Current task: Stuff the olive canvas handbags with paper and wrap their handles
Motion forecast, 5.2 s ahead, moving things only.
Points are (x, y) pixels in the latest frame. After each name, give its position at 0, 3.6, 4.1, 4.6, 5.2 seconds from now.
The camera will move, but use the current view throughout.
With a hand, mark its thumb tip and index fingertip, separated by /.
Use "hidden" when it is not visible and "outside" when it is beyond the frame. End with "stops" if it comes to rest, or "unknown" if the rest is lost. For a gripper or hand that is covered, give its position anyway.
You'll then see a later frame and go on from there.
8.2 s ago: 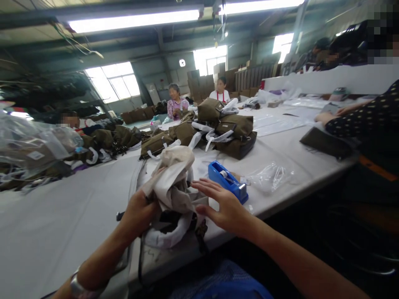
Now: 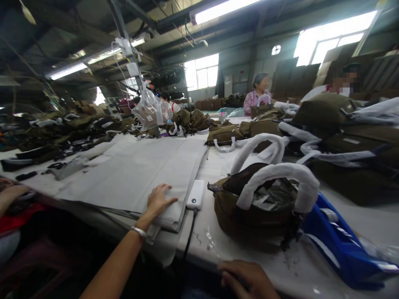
olive canvas handbag with white-wrapped handles: (257, 208) (257, 208) (259, 205) (255, 205) (277, 234)
sheet of stuffing paper: (140, 170) (204, 195) (238, 170) (386, 63) (226, 179)
left hand: (175, 198)/(171, 188) (199, 228)/(203, 221) (258, 173)/(263, 176) (267, 227)/(272, 227) (317, 270)/(303, 227)
right hand: (221, 270)/(214, 272) (230, 245)/(220, 225) unknown

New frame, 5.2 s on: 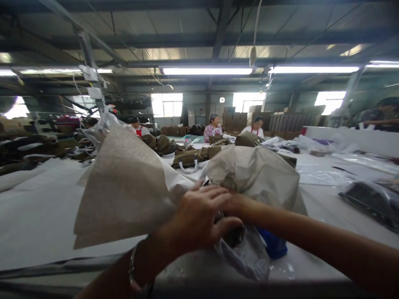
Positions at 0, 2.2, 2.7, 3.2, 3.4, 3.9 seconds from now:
olive canvas handbag with white-wrapped handles: (229, 233) (217, 226) (212, 227) (214, 225) stops
sheet of stuffing paper: (187, 187) hidden (212, 183) (210, 187) (200, 191) (205, 189)
coiled dark bag strap: hidden (236, 199) (223, 194) hidden hidden hidden
left hand: (236, 228)/(231, 208) (223, 210)/(232, 194) (218, 204)/(224, 191) unknown

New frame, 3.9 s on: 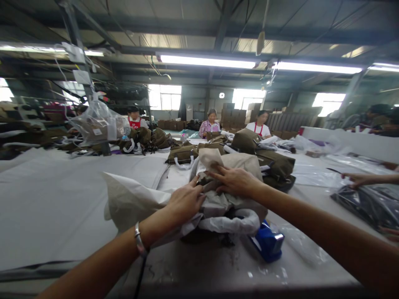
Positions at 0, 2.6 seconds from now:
olive canvas handbag with white-wrapped handles: (209, 230) (176, 255)
sheet of stuffing paper: (199, 189) (179, 191)
left hand: (205, 197)/(203, 196) (146, 197)/(150, 184)
right hand: (217, 189)/(205, 171) (192, 233)/(173, 192)

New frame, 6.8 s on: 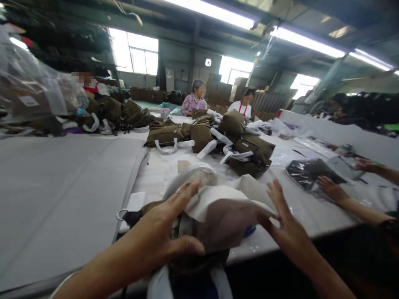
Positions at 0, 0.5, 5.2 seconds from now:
olive canvas handbag with white-wrapped handles: (181, 245) (197, 237) (202, 230)
sheet of stuffing paper: (224, 212) (229, 218) (201, 230)
left hand: (199, 240)/(199, 182) (222, 232)/(227, 194) (214, 213)/(215, 213)
right hand: (255, 210)/(271, 181) (252, 248)/(232, 202) (227, 200)/(224, 205)

